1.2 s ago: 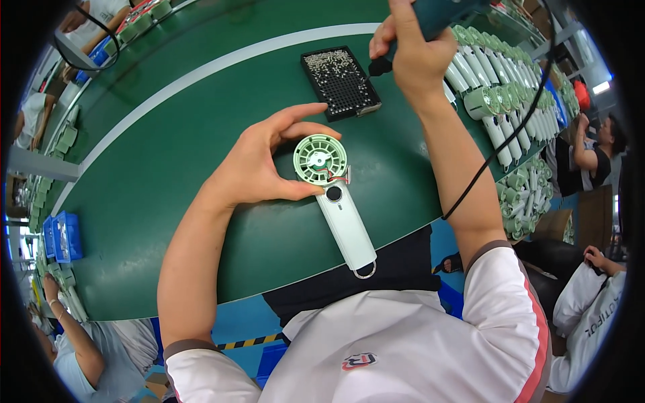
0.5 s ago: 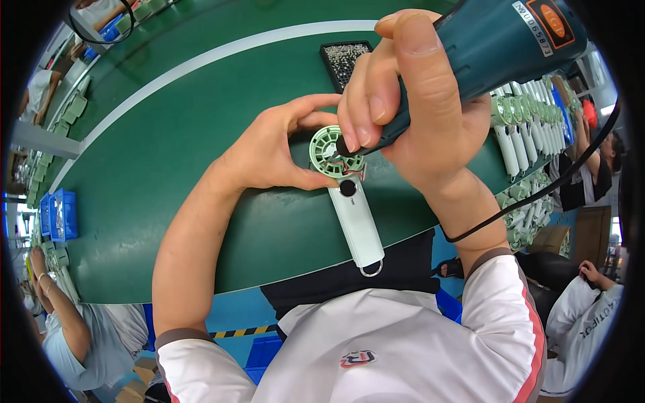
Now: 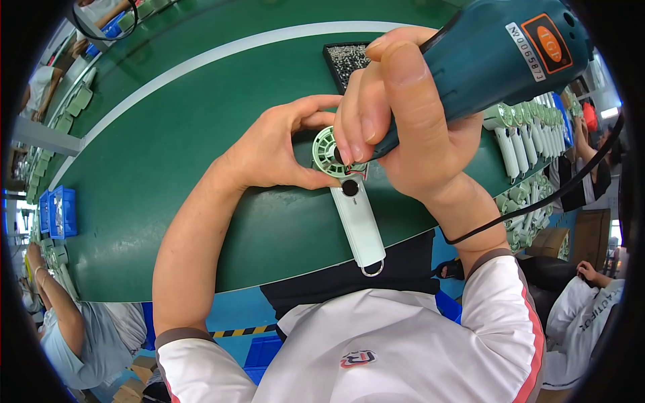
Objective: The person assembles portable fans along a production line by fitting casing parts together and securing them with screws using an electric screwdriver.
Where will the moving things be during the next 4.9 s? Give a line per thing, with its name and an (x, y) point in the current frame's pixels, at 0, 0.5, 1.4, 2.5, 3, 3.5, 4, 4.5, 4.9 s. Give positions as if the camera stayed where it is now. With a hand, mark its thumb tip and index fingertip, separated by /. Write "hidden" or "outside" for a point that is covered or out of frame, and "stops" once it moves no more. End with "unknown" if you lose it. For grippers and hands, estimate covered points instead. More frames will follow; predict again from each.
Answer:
teal electric screwdriver: (479, 69) (387, 64) (488, 37) (444, 20) (514, 47) (478, 55) (376, 35) (342, 36) (477, 28)
white and green handheld fan: (352, 196) (345, 203) (339, 199) hidden (344, 203) (339, 202) (334, 204) (332, 209) (330, 213)
right hand: (405, 62)/(366, 49) (293, 110)/(297, 99) (446, 11)/(438, 8) (402, 9)/(403, 16) (474, 1)/outside (406, 26)/(374, 20) (276, 62)/(283, 63) (265, 76)/(271, 69) (432, 3)/(426, 5)

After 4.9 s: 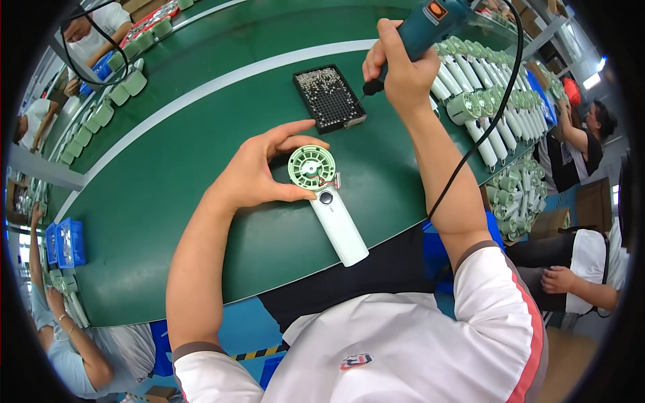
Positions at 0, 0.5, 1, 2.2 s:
teal electric screwdriver: (418, 35) (405, 34) (394, 35) (421, 66)
white and green handheld fan: (328, 204) (327, 207) (327, 209) (320, 221)
left hand: (313, 200)/(315, 122) (311, 202)/(313, 125) (311, 204)/(312, 126) (303, 217)/(304, 135)
right hand: (381, 26)/(379, 28) (370, 30)/(368, 35) (355, 37)/(358, 43) (380, 55)/(338, 56)

